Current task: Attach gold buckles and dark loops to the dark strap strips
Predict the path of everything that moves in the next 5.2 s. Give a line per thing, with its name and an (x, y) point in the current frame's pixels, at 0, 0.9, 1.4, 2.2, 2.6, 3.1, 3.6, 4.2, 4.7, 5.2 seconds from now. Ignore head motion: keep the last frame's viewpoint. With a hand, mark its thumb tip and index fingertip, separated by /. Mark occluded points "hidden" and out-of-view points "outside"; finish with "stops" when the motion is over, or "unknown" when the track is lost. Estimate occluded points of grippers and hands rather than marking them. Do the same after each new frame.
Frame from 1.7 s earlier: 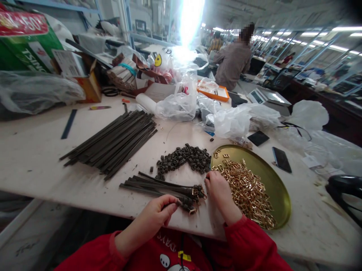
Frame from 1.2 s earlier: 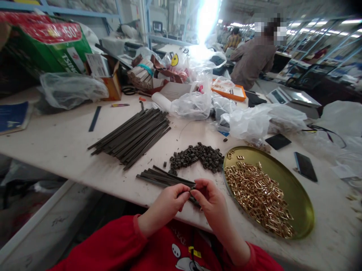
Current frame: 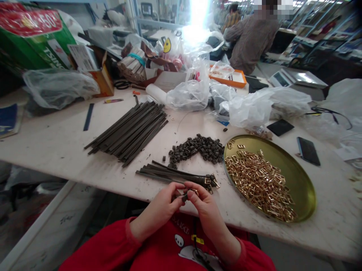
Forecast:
dark strap with gold buckle: (184, 196) (188, 211) (188, 207) (187, 207) (188, 207) (190, 204) (188, 184) hidden hidden hidden
dark strap strip: hidden hidden hidden hidden hidden hidden hidden (160, 142) (169, 176) (177, 181)
small dark loop: (185, 196) (185, 212) (187, 207) (186, 207) (186, 207) hidden hidden hidden hidden hidden
left hand: (185, 197)/(186, 189) (190, 215)/(194, 201) (187, 210)/(185, 223) (186, 210)/(184, 221) (186, 212)/(178, 222) (187, 206)/(188, 216) (167, 154)/(167, 154) (154, 146)/(159, 143) (167, 183)/(170, 181) (175, 187)/(179, 187)
right hand: (189, 192)/(185, 185) (189, 203)/(190, 208) (191, 203)/(188, 206) (196, 200)/(187, 200) (196, 202)/(190, 202) (191, 204)/(189, 206) (196, 186)/(198, 175) (211, 166)/(208, 160) (197, 158)/(194, 159) (197, 162)/(194, 160)

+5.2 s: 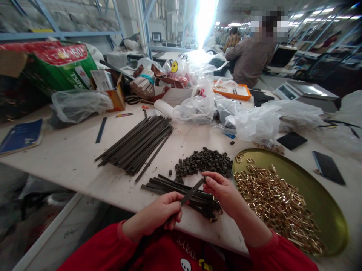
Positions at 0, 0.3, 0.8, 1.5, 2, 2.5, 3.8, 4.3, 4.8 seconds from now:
dark strap strip: (186, 198) (190, 202) (191, 208) (193, 217) (193, 214) (193, 214) outside outside (161, 229)
small dark loop: (204, 179) (197, 196) (198, 205) (197, 216) (196, 214) (194, 215) hidden hidden hidden
left hand: (184, 206)/(188, 206) (191, 203)/(191, 213) (188, 208)/(190, 220) (188, 220)/(191, 230) (193, 217)/(194, 226) (193, 212)/(192, 221) outside outside (158, 230)/(158, 241)
right hand: (207, 178)/(203, 175) (198, 192)/(197, 190) (200, 203)/(195, 199) (199, 220)/(196, 215) (198, 220)/(195, 214) (199, 213)/(196, 210) outside (179, 233)/(178, 228) (191, 251)/(184, 253)

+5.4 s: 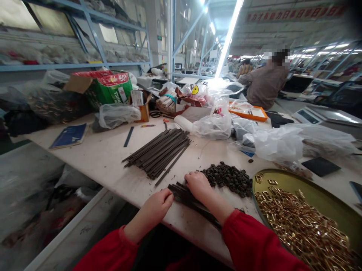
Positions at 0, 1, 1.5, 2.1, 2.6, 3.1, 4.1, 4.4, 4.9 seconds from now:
dark strap strip: (172, 196) (202, 228) (214, 248) (223, 223) (225, 218) (210, 222) (210, 222) (211, 239) (213, 242)
gold buckle: hidden hidden hidden hidden (249, 213) (217, 236) (218, 234) (225, 236) (213, 243)
small dark loop: hidden (204, 227) (222, 238) hidden hidden hidden hidden hidden hidden
left hand: (173, 195)/(173, 203) (203, 236)/(204, 246) (211, 253)/(208, 222) (224, 226)/(218, 235) (229, 224)/(224, 237) (216, 233)/(212, 238) (217, 229)/(213, 233) (210, 243)/(207, 257) (215, 250)/(215, 250)
right hand: (187, 183)/(185, 182) (205, 228)/(203, 225) (226, 238)/(223, 233) (259, 191)/(257, 190) (250, 204)/(241, 201) (220, 238)/(217, 234) (223, 232)/(218, 223) (230, 232)/(223, 221) (218, 242)/(214, 232)

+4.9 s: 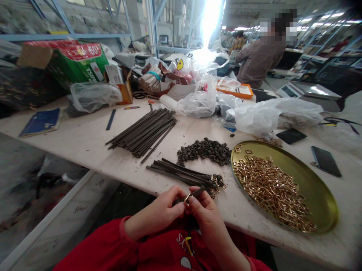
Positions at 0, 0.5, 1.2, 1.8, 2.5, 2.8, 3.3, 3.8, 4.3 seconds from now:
dark strap strip: (187, 199) (188, 198) (187, 204) (188, 202) (192, 196) (188, 184) (188, 172) (191, 183) (188, 186)
gold buckle: (187, 199) (186, 198) (188, 203) (189, 200) (193, 197) (192, 193) (192, 188) (192, 182) (188, 186)
small dark loop: hidden hidden hidden hidden hidden hidden (192, 170) (194, 182) (190, 186)
left hand: (188, 204)/(189, 204) (187, 198)/(182, 205) (187, 205)/(186, 210) (188, 200)/(187, 210) (193, 194)/(195, 197) (188, 183)/(189, 187) (188, 172)/(191, 175) (189, 183)/(193, 185) (185, 188)/(190, 180)
right hand: (190, 198)/(189, 192) (194, 204)/(189, 193) (191, 205)/(192, 207) (195, 207)/(189, 201) (195, 184)/(193, 181) (205, 158)/(201, 156) (194, 169)/(192, 173) (194, 184)/(191, 179) (193, 189)/(188, 180)

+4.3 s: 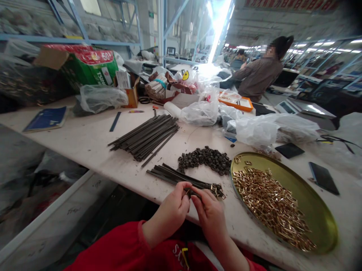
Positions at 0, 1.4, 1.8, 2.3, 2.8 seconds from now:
dark strap strip: (189, 193) (194, 218) (195, 225) (193, 227) (192, 229)
gold buckle: (189, 193) (208, 214) (208, 224) (205, 229) (196, 226)
small dark loop: (191, 193) (193, 218) (194, 225) (193, 227) (191, 228)
left hand: (186, 195)/(191, 187) (193, 222)/(191, 217) (196, 228)/(195, 226) (196, 233)/(193, 225) (191, 229)/(185, 245)
right hand: (194, 196)/(189, 187) (200, 207)/(200, 213) (200, 219)/(196, 225) (198, 227)/(187, 213) (201, 221)/(193, 218)

